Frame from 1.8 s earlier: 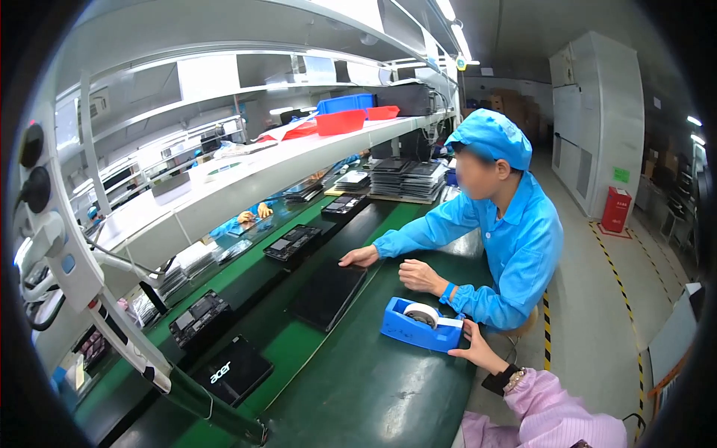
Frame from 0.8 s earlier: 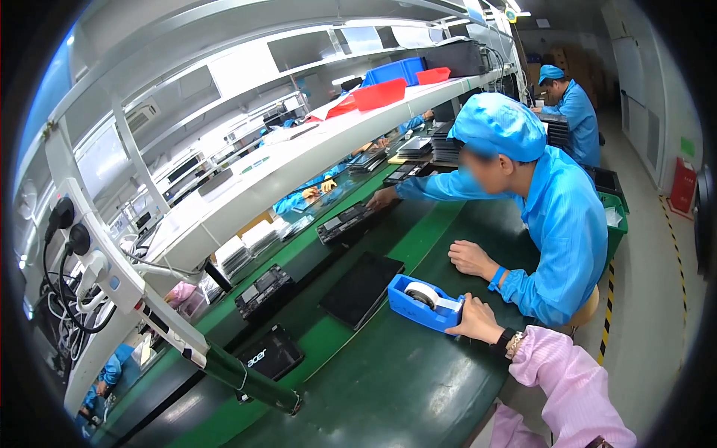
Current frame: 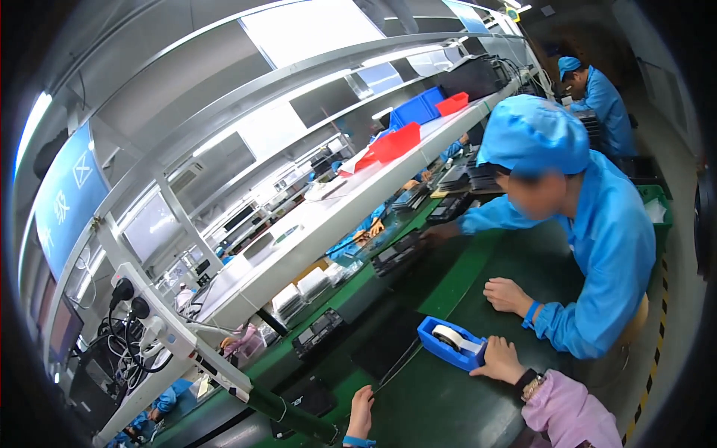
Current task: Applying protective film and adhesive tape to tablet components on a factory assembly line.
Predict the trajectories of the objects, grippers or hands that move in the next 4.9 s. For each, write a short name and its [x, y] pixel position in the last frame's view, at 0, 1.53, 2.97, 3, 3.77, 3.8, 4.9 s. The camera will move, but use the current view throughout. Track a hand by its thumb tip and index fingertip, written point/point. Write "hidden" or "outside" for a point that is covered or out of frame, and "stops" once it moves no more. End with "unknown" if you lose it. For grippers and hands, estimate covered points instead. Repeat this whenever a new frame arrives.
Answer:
black Acer tablet: [389, 343] [423, 435] [399, 439] stops
left hand: [365, 390]/[369, 388] outside outside outside outside outside [342, 445]/[360, 445]
right hand: [471, 375]/[489, 344] [487, 404]/[482, 398] [472, 397]/[469, 386] [473, 397]/[469, 386] [466, 327]/[474, 326] [465, 327]/[472, 327] [492, 350]/[491, 348]

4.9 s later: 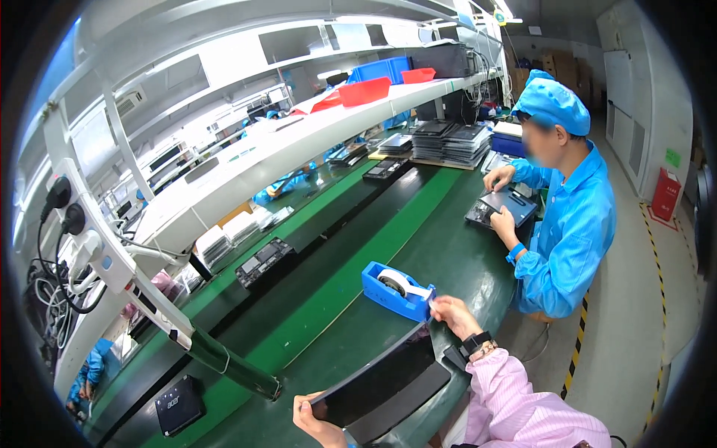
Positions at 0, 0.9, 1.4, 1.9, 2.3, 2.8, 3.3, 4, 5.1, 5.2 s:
black Acer tablet: [376, 383] [382, 387] [385, 379] [386, 381] [383, 388] [381, 384] [381, 384] [393, 377] [384, 382] [382, 382]
small piece of white tape: [432, 302] [426, 301] [434, 295] [431, 299] [408, 313] [444, 312] [443, 321] [426, 342] stops
left hand: [301, 400]/[320, 399] [300, 407]/[319, 403] [415, 357]/[395, 332] [415, 356]/[395, 371] [420, 361]/[409, 352] [417, 356]/[405, 354] [416, 355]/[402, 357] [405, 354]/[394, 354] [415, 357]/[402, 357] [414, 357]/[401, 357]
right hand: [434, 305]/[432, 303] [420, 334]/[439, 279] [426, 331]/[447, 277] [431, 330]/[438, 278] [408, 336]/[405, 299] [452, 313]/[451, 312] [445, 338]/[445, 318] [423, 349]/[437, 301] [424, 341]/[428, 334] [422, 340]/[425, 334]

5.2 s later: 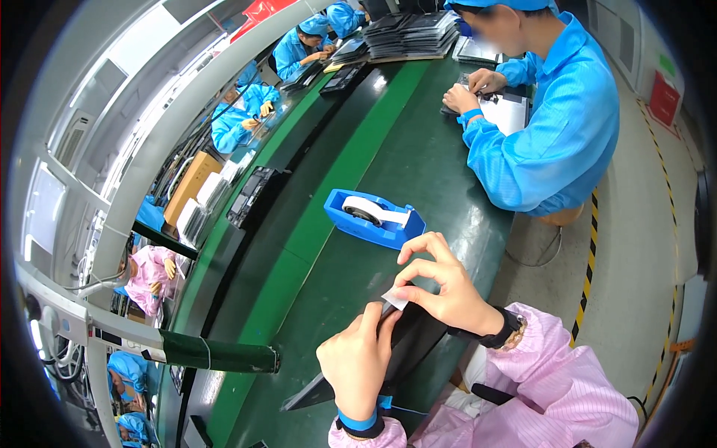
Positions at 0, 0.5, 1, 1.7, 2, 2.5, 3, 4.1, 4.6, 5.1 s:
black Acer tablet: [358, 353] [358, 353] [361, 352] [362, 355] [368, 349] [380, 336] [367, 351] [375, 380] [377, 353] [363, 352]
small piece of white tape: [395, 298] [396, 293] [397, 294] [393, 294] [401, 285] [422, 266] [398, 253] [380, 294] hidden hidden
left hand: [394, 314]/[377, 317] [397, 313]/[381, 317] [396, 311]/[379, 317] [391, 313]/[363, 297] [370, 376]/[305, 344] [349, 383]/[345, 378] [342, 405]/[329, 394] [315, 437]/[318, 417] [302, 415]/[336, 383] [302, 395]/[293, 383]
right hand: [398, 295]/[401, 286] [402, 296]/[400, 289] [400, 304]/[400, 292] [400, 317]/[381, 288] [404, 305]/[396, 293] [427, 300]/[423, 293] [431, 310]/[427, 305] [448, 328]/[426, 321] [434, 296]/[421, 292] [422, 289]/[414, 292]

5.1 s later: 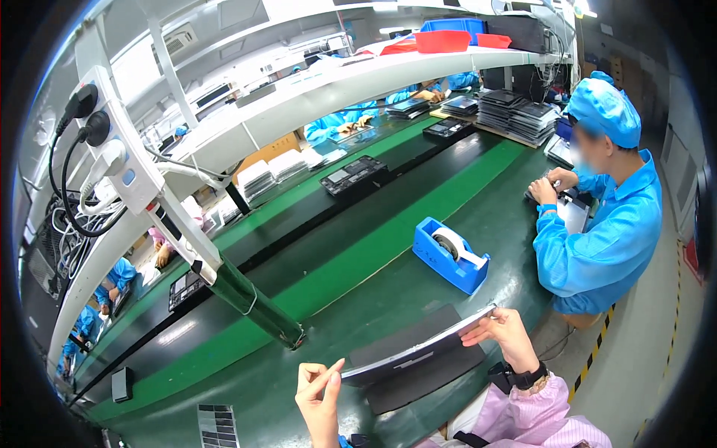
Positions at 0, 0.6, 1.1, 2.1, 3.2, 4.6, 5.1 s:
left hand: [341, 374]/[337, 360] [375, 420]/[374, 407] [370, 403]/[373, 396] [360, 384]/[363, 381] [361, 376]/[368, 371] stops
right hand: [481, 318]/[470, 321] [483, 321]/[473, 322] [481, 330]/[473, 325] [497, 269]/[496, 267] [480, 258]/[482, 240] [500, 288]/[500, 272] [509, 285]/[510, 279]

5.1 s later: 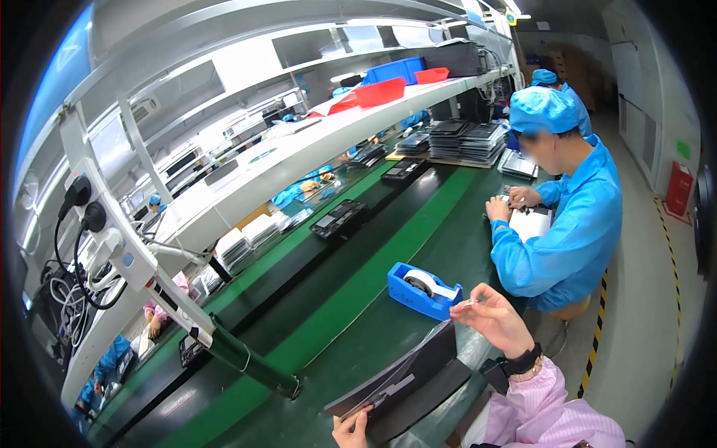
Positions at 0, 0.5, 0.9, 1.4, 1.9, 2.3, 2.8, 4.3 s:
black Acer tablet: [398, 377] [409, 376] [414, 376] [413, 377] [409, 379] [398, 369] [407, 394] [429, 397]
small piece of white tape: [467, 305] [364, 401] [350, 410] [347, 405] [345, 413] [348, 391] hidden hidden
left hand: [356, 414]/[364, 409] [374, 413]/[373, 406] [378, 416]/[375, 409] [376, 417]/[373, 409] [376, 419]/[371, 413] [375, 417]/[373, 407] [343, 433]/[333, 416] [421, 440]/[392, 428]
right hand: [474, 303]/[475, 298] [369, 399]/[369, 393] [357, 407]/[356, 402] [354, 399]/[352, 394] [351, 410]/[352, 406] [361, 390]/[362, 383] [447, 371]/[456, 346] unknown

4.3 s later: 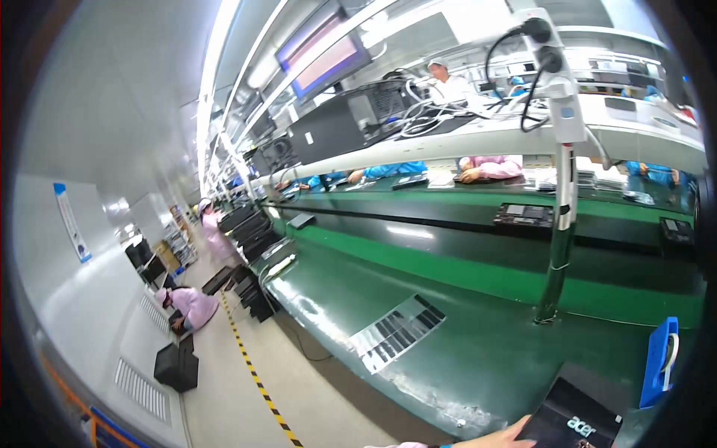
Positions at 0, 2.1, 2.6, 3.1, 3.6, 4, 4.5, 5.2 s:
black Acer tablet: [569, 426] [585, 391] [593, 342] [594, 308] [592, 285] [585, 279] [567, 277] [553, 278]
small piece of white tape: [617, 419] [638, 368] hidden hidden hidden hidden hidden hidden
left hand: [525, 443]/[527, 414] [545, 401]/[542, 387] [545, 399]/[551, 396] [549, 402]/[544, 407] [549, 403]/[543, 408] [549, 398]/[545, 404] [550, 390]/[552, 396] [547, 386]/[549, 393]

